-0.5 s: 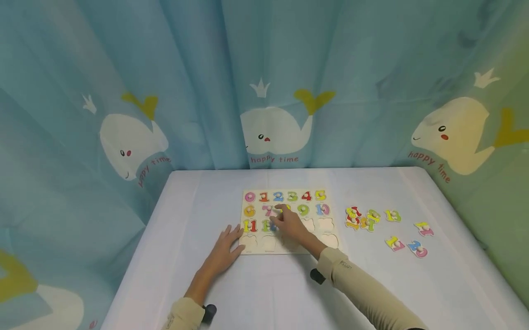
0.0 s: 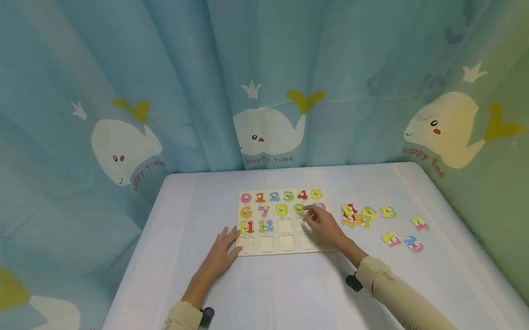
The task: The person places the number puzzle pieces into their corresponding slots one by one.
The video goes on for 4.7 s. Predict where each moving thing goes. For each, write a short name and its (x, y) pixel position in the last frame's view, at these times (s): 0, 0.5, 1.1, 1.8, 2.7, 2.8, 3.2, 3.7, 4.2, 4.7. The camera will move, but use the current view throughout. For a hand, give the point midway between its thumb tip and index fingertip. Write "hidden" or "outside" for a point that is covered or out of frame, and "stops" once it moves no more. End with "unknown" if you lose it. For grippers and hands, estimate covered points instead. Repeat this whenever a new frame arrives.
yellow and green number 13 piece: (388, 212) (388, 211) (387, 210) (348, 205) (283, 225) stops
right hand: (304, 213) (366, 205) (388, 207) (348, 201) (282, 222) (281, 222) (281, 222) (301, 214) (344, 206) (372, 208)

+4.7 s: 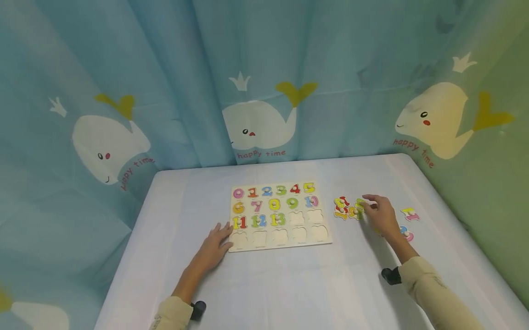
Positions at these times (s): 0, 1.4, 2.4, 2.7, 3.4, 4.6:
pink and yellow number 14 piece: (410, 214) (410, 214) (361, 207) (323, 211) (295, 217) (295, 218)
right hand: (364, 201) (417, 214) (360, 205) (323, 209) (294, 214) (293, 216)

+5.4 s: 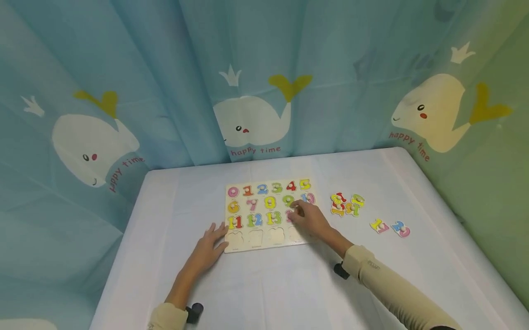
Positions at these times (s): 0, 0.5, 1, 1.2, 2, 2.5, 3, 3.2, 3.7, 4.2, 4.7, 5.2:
yellow and red number 15 piece: (337, 208) (337, 208) (337, 208) (337, 208) (335, 207) (312, 213) stops
green and orange number 16 piece: (351, 209) (351, 209) (351, 209) (351, 209) (351, 209) (351, 209) (351, 209) (351, 209) (351, 209) (352, 209) (338, 208) (272, 226)
right hand: (291, 210) (355, 199) unknown

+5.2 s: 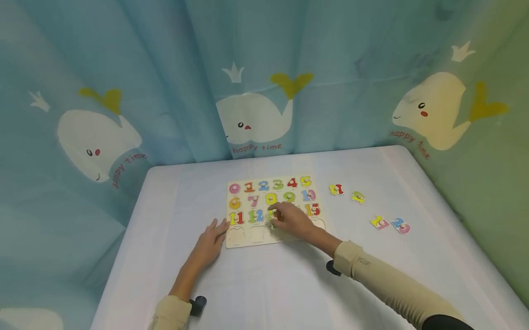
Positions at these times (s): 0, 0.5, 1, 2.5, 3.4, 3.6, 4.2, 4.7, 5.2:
green and orange number 16 piece: (274, 222) (239, 234) hidden (237, 235) stops
yellow and pink number 17 piece: (379, 223) (379, 223) (379, 223) (379, 223) (378, 221) (372, 219) (295, 227) (262, 235) (255, 233)
right hand: (270, 216) (237, 228) (232, 227) (320, 224) (382, 220) (374, 217) (294, 224) (260, 229) (254, 228)

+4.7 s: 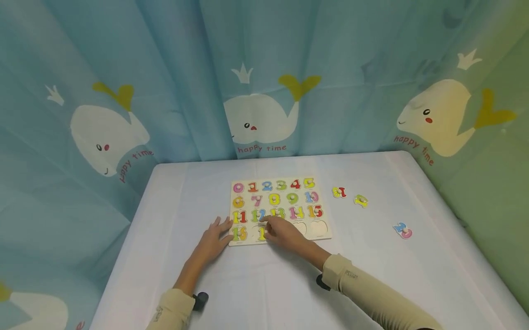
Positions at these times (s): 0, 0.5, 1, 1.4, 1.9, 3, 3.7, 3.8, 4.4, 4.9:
red and yellow number 18 piece: (339, 192) (339, 192) (339, 192) (337, 192) (337, 192) (293, 214) (277, 230) stops
right hand: (262, 229) (256, 227) (286, 211) (337, 193) (337, 189) (289, 209) (275, 223) (275, 224) (287, 216) (360, 193)

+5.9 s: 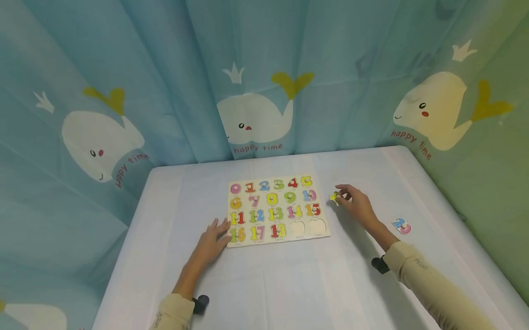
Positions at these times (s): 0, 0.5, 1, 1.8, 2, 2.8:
yellow and green number 19 piece: (336, 196) (311, 211) (297, 228) stops
right hand: (337, 194) (308, 212) (295, 226) (293, 227) (296, 228) (402, 219)

